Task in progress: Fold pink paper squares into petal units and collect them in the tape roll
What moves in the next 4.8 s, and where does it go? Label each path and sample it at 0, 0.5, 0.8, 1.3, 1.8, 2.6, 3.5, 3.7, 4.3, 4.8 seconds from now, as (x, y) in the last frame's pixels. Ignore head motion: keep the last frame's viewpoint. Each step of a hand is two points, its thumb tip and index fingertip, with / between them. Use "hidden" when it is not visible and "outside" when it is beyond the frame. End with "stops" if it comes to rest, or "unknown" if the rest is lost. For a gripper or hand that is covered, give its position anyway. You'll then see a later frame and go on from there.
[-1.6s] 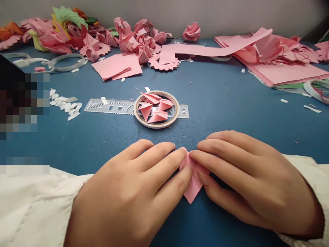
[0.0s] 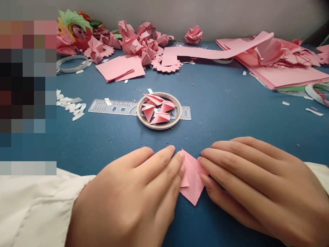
left hand: (180, 182)/(181, 174) (189, 187)/(180, 178) (189, 181)/(176, 186) (188, 210)/(179, 200) (181, 195)/(177, 197) (181, 221)/(178, 207) (186, 203)/(175, 206) (192, 197)/(171, 209) (186, 227)/(180, 200) (192, 191)/(180, 198)
right hand: (197, 181)/(195, 173) (189, 212)/(191, 178) (191, 205)/(185, 180) (210, 186)/(186, 181) (199, 182)/(188, 176) (195, 180)/(197, 186) (199, 170)/(188, 169) (198, 169)/(187, 167) (201, 179)/(188, 173) (202, 179)/(191, 183)

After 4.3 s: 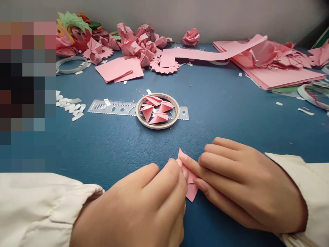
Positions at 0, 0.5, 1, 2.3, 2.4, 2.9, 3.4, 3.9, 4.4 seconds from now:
left hand: (184, 224)/(179, 198) (189, 185)/(178, 195) (184, 186)/(178, 193) (179, 188)/(177, 205) (173, 195)/(181, 202) (179, 205)/(181, 205) (188, 193)/(170, 214) (189, 197)/(177, 202) (200, 213)/(187, 193)
right hand: (198, 175)/(186, 171) (199, 176)/(188, 180) (197, 178)/(186, 180) (198, 184)/(202, 211) (196, 191)/(197, 207) unknown

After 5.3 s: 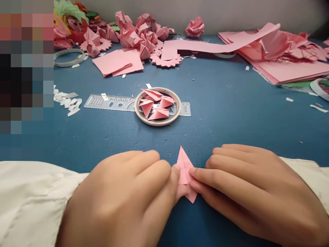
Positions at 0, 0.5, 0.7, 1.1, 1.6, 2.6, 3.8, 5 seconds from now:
left hand: (194, 184)/(179, 185) (164, 192)/(170, 226) (165, 196)/(168, 226) (202, 223)/(177, 201) (172, 204)/(176, 200) (160, 197)/(168, 225) (164, 166)/(182, 147) (174, 191)/(165, 208)
right hand: (194, 178)/(199, 187) (192, 212)/(208, 203) (200, 186)/(205, 199) (196, 219)/(212, 206) (198, 180)/(206, 201) (194, 201)/(196, 197) (196, 208)/(192, 188) (201, 186)/(187, 185)

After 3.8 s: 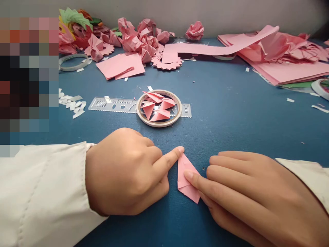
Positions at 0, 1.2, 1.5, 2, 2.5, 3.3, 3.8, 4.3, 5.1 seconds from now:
pink paper square: (187, 178) (187, 177) (189, 176) (187, 175) (189, 183) (191, 187) (195, 189) (196, 160) (184, 187)
left hand: (164, 166)/(182, 148) (174, 189)/(166, 207) (176, 170)/(164, 184) (196, 195)/(186, 171) (187, 182)/(174, 176) (197, 199)/(189, 168) (175, 185)/(184, 170) (172, 149)/(153, 190) (203, 178)/(191, 212)
right hand: (196, 208)/(192, 189) (201, 185)/(187, 185) (191, 181)/(191, 179) (195, 177)/(185, 167) (214, 194)/(212, 212) (212, 201)/(222, 233) unknown

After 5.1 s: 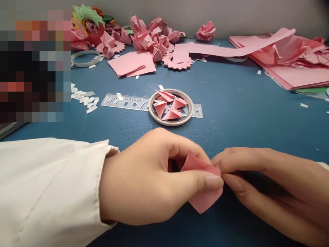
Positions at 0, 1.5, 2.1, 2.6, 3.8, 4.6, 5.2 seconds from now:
pink paper square: (203, 184) (201, 192) (200, 188) (203, 194) (203, 194) (206, 200) (205, 194)
left hand: (223, 176)/(212, 207) (209, 175)/(199, 206) (211, 173)/(206, 204) (197, 169)/(198, 214) (201, 172)/(197, 209) (209, 171)/(202, 201) (198, 168)/(202, 209)
right hand: (228, 173)/(214, 184) (237, 185)/(207, 177) (242, 183)/(207, 180) (226, 180)/(206, 178) (214, 181)/(211, 187) (219, 176)/(225, 192) (221, 169)/(217, 179)

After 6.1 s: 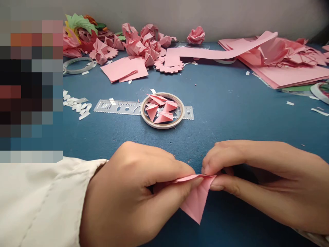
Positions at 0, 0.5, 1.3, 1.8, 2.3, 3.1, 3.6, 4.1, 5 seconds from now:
pink paper square: (194, 193) (195, 195) (193, 187) (193, 195) (192, 194) (190, 186) (190, 188) (191, 192) (193, 195)
left hand: (187, 172)/(187, 203) (188, 172)/(190, 197) (191, 176)/(195, 202) (189, 176)/(192, 197) (192, 170)/(191, 194) (184, 166)/(190, 188) (183, 165)/(188, 189) (182, 169)/(183, 199) (187, 173)/(187, 201)
right hand: (199, 179)/(205, 185) (203, 175)/(210, 194) (203, 214)/(196, 171) (204, 190)/(212, 201) (202, 173)/(199, 181) (204, 159)/(214, 176) (205, 163)/(208, 179) (205, 174)/(203, 184) (206, 179)/(204, 190)

